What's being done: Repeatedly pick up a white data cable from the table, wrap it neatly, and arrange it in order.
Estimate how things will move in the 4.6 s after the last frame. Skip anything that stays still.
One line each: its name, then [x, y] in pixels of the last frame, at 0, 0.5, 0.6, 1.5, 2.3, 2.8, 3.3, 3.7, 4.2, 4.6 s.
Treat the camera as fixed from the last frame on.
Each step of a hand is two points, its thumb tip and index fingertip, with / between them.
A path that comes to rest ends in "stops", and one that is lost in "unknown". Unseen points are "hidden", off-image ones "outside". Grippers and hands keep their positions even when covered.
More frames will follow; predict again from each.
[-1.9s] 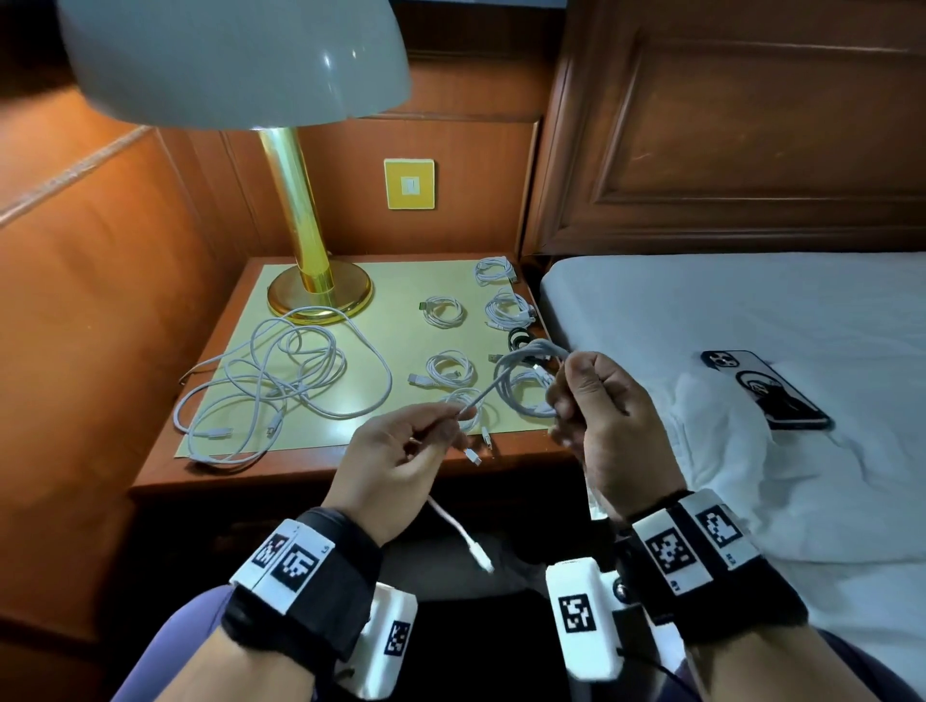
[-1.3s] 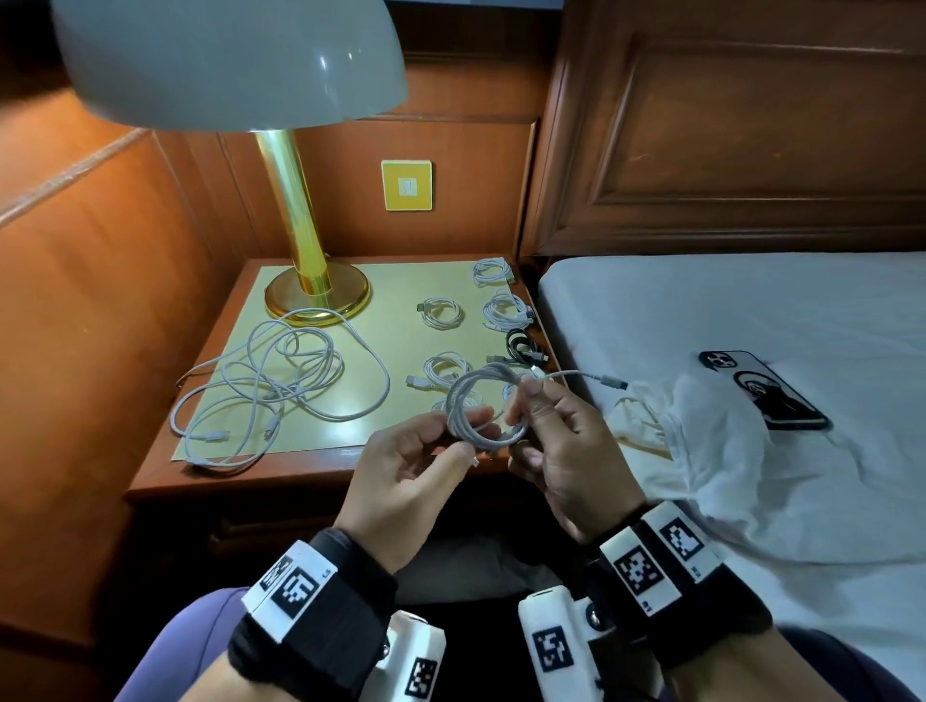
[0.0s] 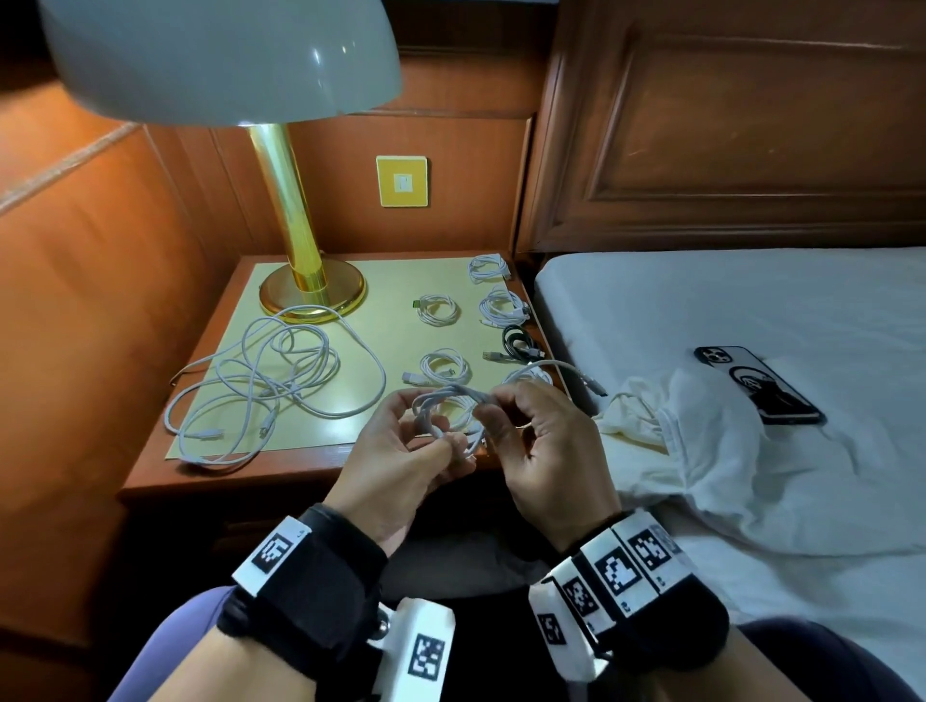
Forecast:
white data cable: [451, 415] [473, 408] [477, 407] [554, 342] [469, 417] [454, 436] [466, 444] [479, 434] [498, 417] [473, 433]
left hand: [463, 437]/[449, 400] [449, 461]/[472, 401] [449, 469]/[472, 415] [465, 445]/[442, 478] [417, 416]/[453, 394] [454, 418]/[426, 360] [439, 399]/[439, 376] [394, 381]/[375, 354] [473, 437]/[475, 426] [460, 431]/[452, 387]
right hand: [483, 405]/[485, 408] [509, 385]/[515, 385] [515, 384]/[521, 383] [593, 339]/[582, 357] [498, 399]/[496, 426] [471, 424]/[487, 420] [484, 422]/[484, 440] [500, 416]/[501, 426] [512, 396]/[515, 411] [489, 419]/[491, 435]

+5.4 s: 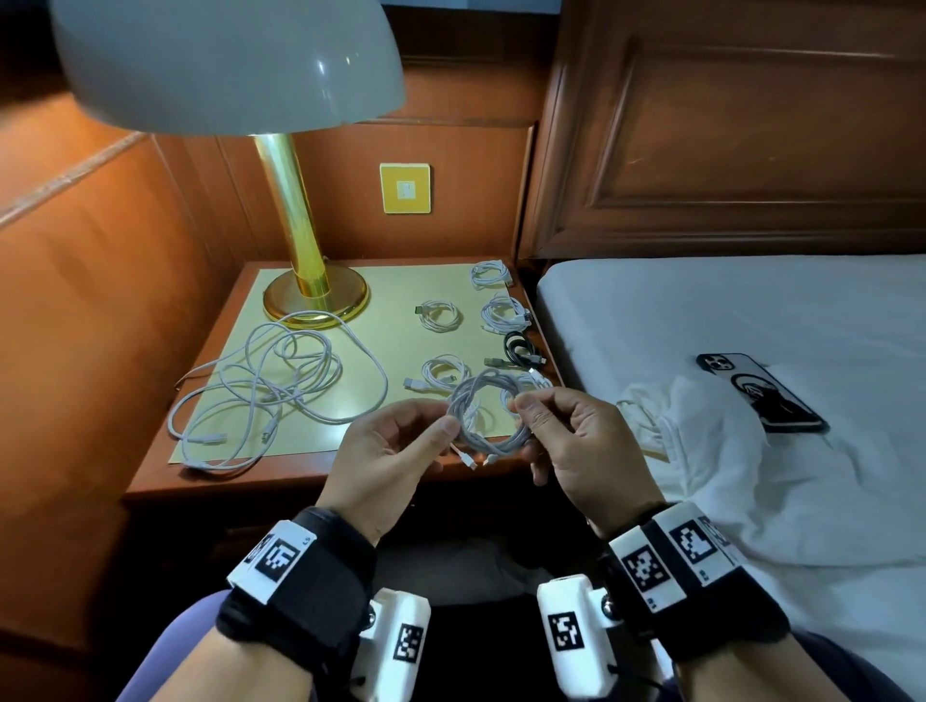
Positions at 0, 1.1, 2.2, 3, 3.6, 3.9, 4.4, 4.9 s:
white data cable: [491, 412] [451, 322] [427, 331] [393, 329] stops
white data cable: [292, 376] [292, 376] [292, 376] [288, 391] [299, 372] [301, 397] [273, 411] [263, 436]
loose tangled white cable: [263, 392] [263, 392] [263, 392] [263, 392] [252, 386] [236, 382] [208, 366] [164, 362]
left hand: [451, 419]/[457, 414] [388, 370]/[388, 378] [315, 360]/[317, 368] [238, 462]/[239, 445] [259, 474]/[258, 447] [244, 447]/[221, 412] [234, 420]/[241, 406] [198, 413]/[220, 378]
right hand: [519, 393]/[511, 407] [474, 329]/[473, 338] [445, 317]/[453, 318] [333, 424]/[343, 428] [298, 331]/[328, 355] [320, 382]/[306, 356] [242, 420]/[226, 386] [179, 490]/[229, 449]

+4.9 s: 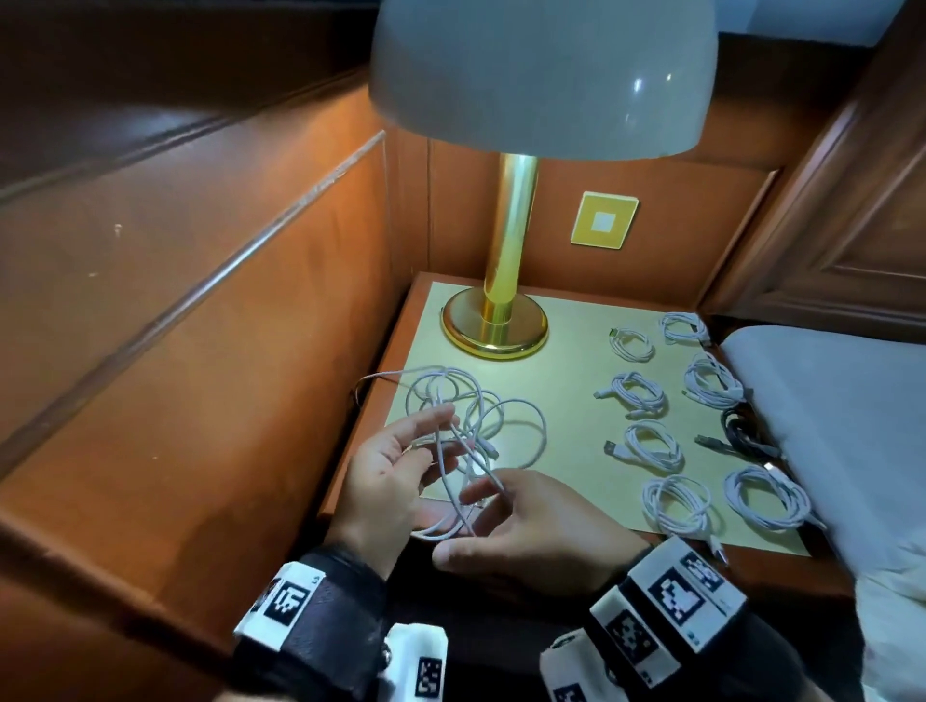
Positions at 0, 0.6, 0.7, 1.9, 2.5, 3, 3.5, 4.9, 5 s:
white data cable: [456, 478] [430, 442] [416, 468] [433, 496] [426, 500] [427, 504] [466, 431] [436, 536] [430, 538]
left hand: [422, 449]/[452, 416] [317, 386]/[355, 382] [330, 391]/[357, 386] [403, 437]/[402, 405] unknown
right hand: [432, 556]/[458, 503] [494, 438]/[562, 496] [475, 469]/[547, 521] [465, 445]/[485, 395] [431, 455]/[423, 420] [435, 457]/[424, 438] [516, 389]/[528, 377] [449, 512]/[459, 560] [441, 509]/[445, 555]

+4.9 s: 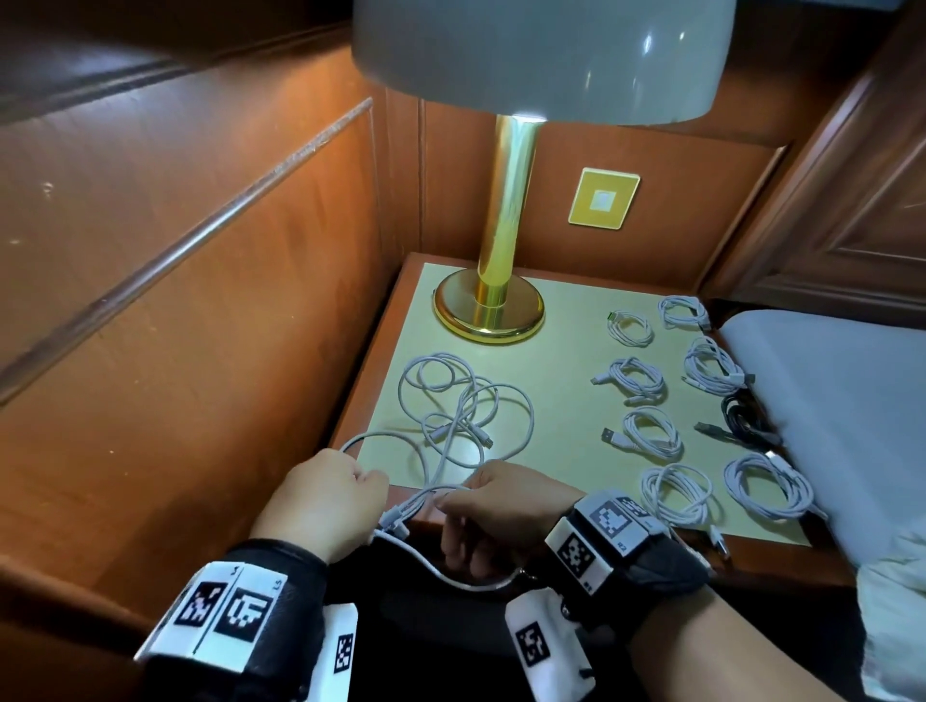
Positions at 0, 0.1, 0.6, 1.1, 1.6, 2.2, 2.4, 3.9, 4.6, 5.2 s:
white data cable: [427, 528] [420, 531] [439, 473] outside outside outside outside outside outside outside
left hand: [369, 475]/[360, 512] [367, 486]/[363, 525] [352, 446]/[356, 465] [463, 595]/[482, 567] outside outside outside outside outside outside
right hand: [440, 504]/[451, 554] [432, 501]/[436, 549] [448, 428]/[479, 445] [604, 625]/[587, 644] outside outside outside outside outside outside

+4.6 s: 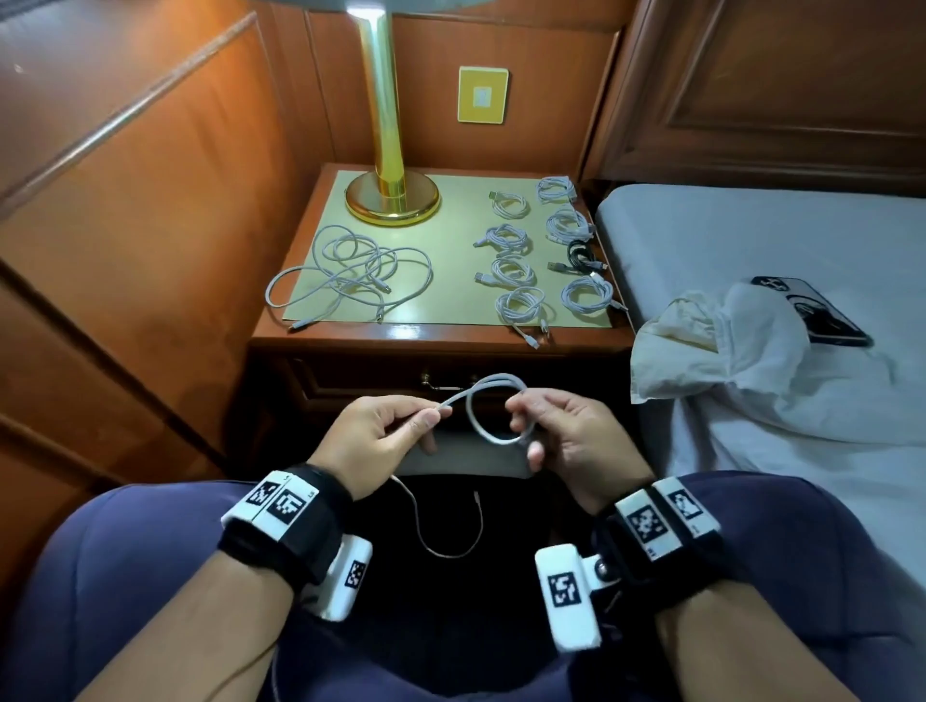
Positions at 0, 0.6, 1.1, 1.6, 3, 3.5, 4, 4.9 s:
white data cable: [495, 408] [523, 373] [481, 440] [476, 447] [471, 454] [469, 440] [481, 413] [559, 377]
left hand: [434, 411]/[448, 417] [414, 412]/[414, 417] [451, 423]/[454, 424] [453, 416]/[440, 413] [447, 412]/[450, 427] [449, 433]/[447, 418] [446, 411]/[447, 414] [413, 394]/[397, 416]
right hand: [523, 396]/[508, 409] [555, 383]/[535, 392] [494, 431]/[486, 455] [488, 415]/[490, 446] [483, 417]/[492, 453] [484, 416]/[484, 446] [501, 393]/[500, 423] [587, 357]/[577, 373]

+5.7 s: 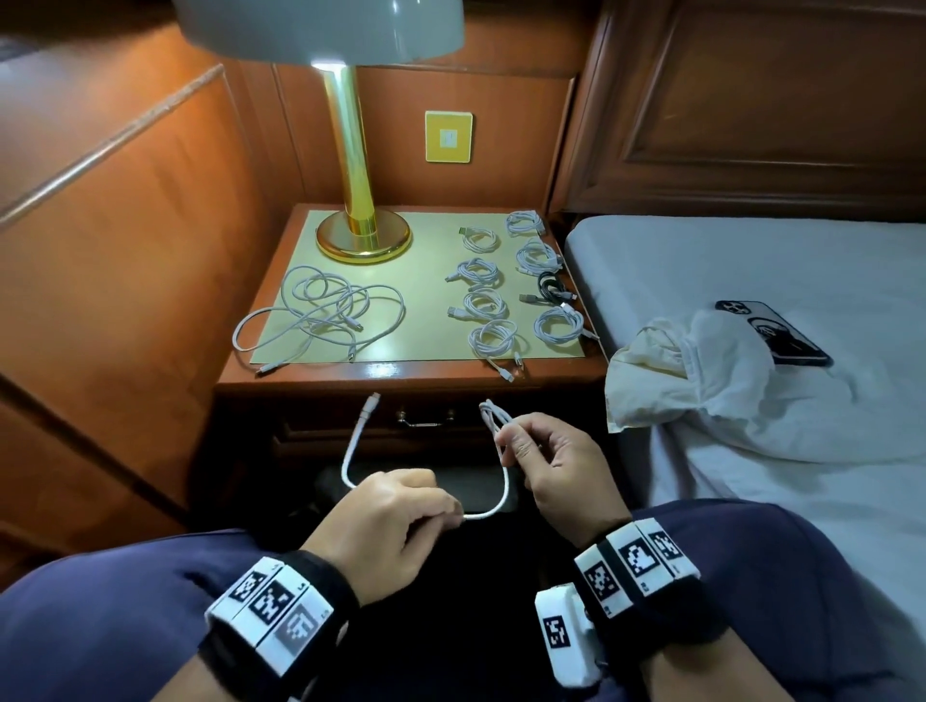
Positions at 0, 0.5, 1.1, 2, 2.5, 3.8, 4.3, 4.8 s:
white data cable: [492, 456] [459, 502] [458, 490] [486, 440] [522, 413] [462, 497] [457, 494] [447, 475]
left hand: [451, 514]/[461, 523] [428, 459]/[421, 455] [450, 490]/[440, 479] [416, 474]/[418, 457] [395, 445]/[404, 434] [435, 466]/[426, 460] [445, 484]/[437, 452] [447, 478]/[441, 435]
right hand: [509, 428]/[499, 447] [471, 456]/[471, 499] [468, 450]/[481, 492] [514, 410]/[508, 439] [561, 391]/[542, 422] [474, 467]/[476, 492] [466, 459]/[472, 493] [463, 449]/[461, 479]

